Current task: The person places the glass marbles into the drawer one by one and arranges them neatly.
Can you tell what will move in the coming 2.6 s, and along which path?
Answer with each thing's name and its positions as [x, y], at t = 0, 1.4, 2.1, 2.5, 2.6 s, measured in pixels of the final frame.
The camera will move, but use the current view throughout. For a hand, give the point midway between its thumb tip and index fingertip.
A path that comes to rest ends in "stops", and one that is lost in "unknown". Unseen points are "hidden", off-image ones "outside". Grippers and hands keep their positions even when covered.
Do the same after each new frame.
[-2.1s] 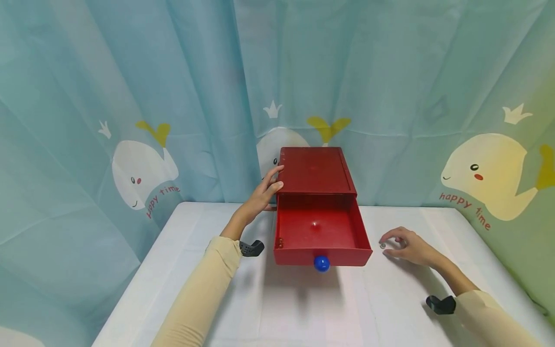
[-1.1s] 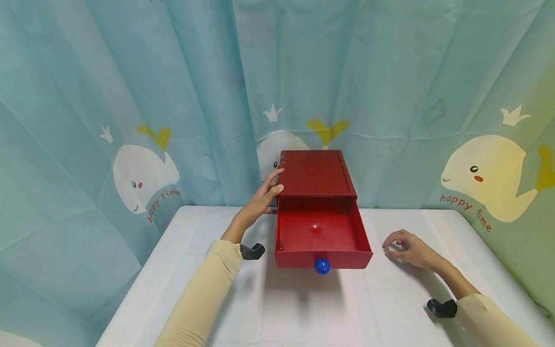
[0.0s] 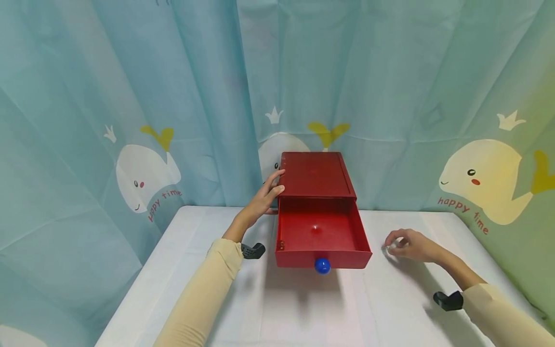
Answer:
clear glass marble: [388, 247] [392, 194] [383, 181] [377, 178] [373, 178]
right hand: [388, 251] [393, 200] [387, 187] [379, 184] [375, 183]

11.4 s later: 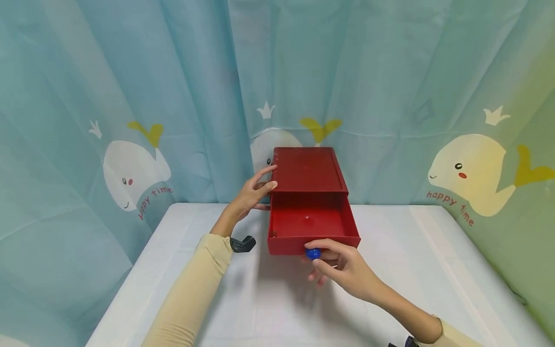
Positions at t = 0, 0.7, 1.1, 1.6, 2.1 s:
red drawer with blue knob: [312, 225] [312, 212] [311, 206] [309, 200] [309, 198]
right hand: [311, 258] [309, 238] [307, 224] [305, 212] [305, 209]

